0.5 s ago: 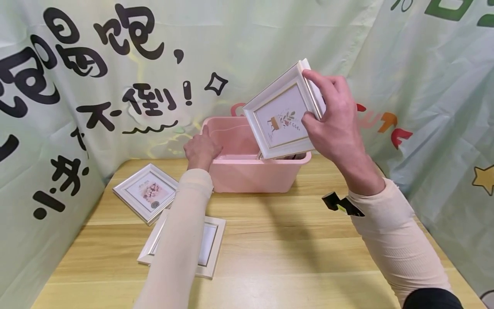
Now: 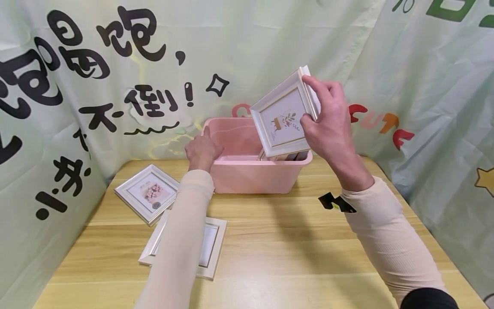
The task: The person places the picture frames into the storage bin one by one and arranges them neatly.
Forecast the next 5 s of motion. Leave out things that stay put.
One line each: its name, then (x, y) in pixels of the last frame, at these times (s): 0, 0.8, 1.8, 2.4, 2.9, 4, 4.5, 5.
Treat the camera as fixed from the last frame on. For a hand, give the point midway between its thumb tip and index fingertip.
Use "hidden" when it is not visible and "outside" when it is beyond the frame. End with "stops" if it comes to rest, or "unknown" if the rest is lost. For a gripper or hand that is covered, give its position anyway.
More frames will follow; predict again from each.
white picture frame with plant print: (283, 118) (284, 120) (279, 127) (277, 129) (274, 133) (268, 140) (265, 142) (265, 145)
right hand: (312, 94) (310, 95) (301, 101) (294, 102) (291, 103) (282, 113) (279, 119) (277, 122)

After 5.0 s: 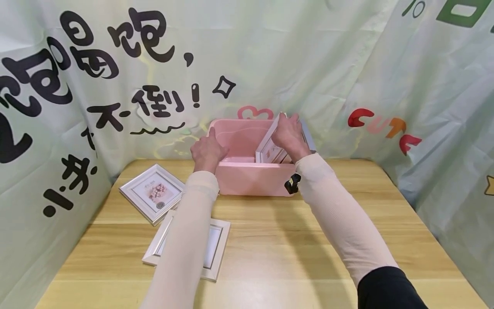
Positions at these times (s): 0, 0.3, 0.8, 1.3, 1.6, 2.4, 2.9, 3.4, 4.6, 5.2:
right hand: (283, 125) (283, 125) (281, 128) (281, 129) (282, 132) (281, 134) (277, 135) (264, 134) (262, 161) (289, 169)

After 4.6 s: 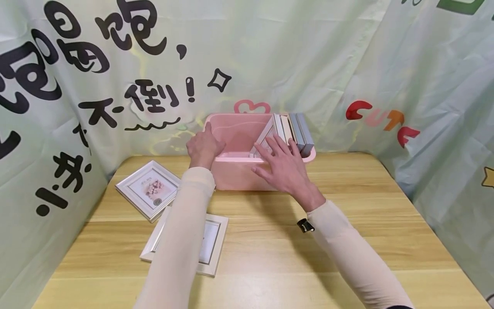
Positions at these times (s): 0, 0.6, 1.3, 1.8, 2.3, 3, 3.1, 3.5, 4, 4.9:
left hand: (219, 131) (219, 131) (219, 131) (219, 130) (213, 126) (217, 139) (219, 141) (220, 158) (226, 187) (235, 247)
right hand: (259, 156) (287, 164) (302, 154) stops

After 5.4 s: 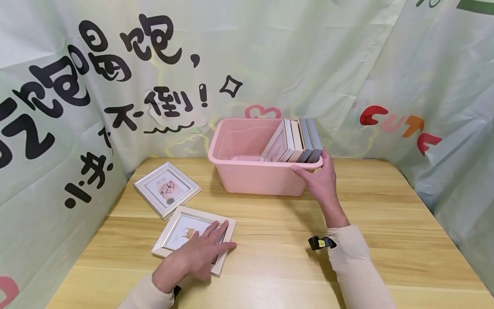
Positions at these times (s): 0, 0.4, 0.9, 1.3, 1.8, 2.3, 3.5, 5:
beige picture frame with plant print: (194, 239) (195, 238) (197, 237) (195, 236) (197, 235) (196, 234) (192, 227) (198, 213)
left hand: (225, 263) (221, 261) (222, 262) (226, 255) (229, 253) (230, 246) (225, 225) (208, 207)

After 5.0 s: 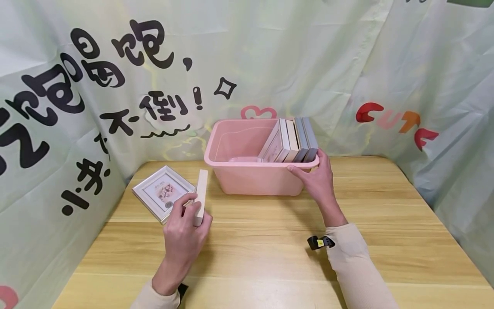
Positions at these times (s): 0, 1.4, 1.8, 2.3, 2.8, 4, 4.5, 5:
beige picture frame with plant print: (193, 216) (182, 217) (181, 217) (185, 212) (191, 191) (203, 136) (221, 122) (239, 120)
left hand: (203, 209) (185, 191) (185, 194) (191, 185) (198, 161) (202, 96) (224, 83) (239, 86)

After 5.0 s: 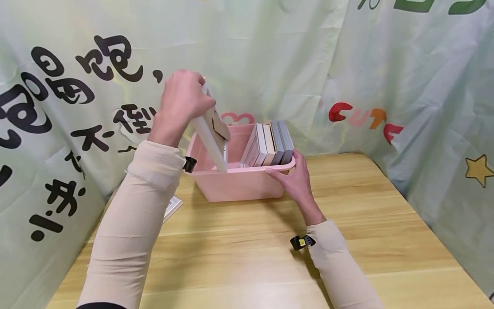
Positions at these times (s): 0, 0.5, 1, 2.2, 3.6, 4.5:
beige picture frame with plant print: (211, 128) (219, 129) (222, 142) (230, 153) (245, 152) (246, 152)
left hand: (208, 94) (214, 102) (222, 114) (235, 136) (256, 133) (249, 124)

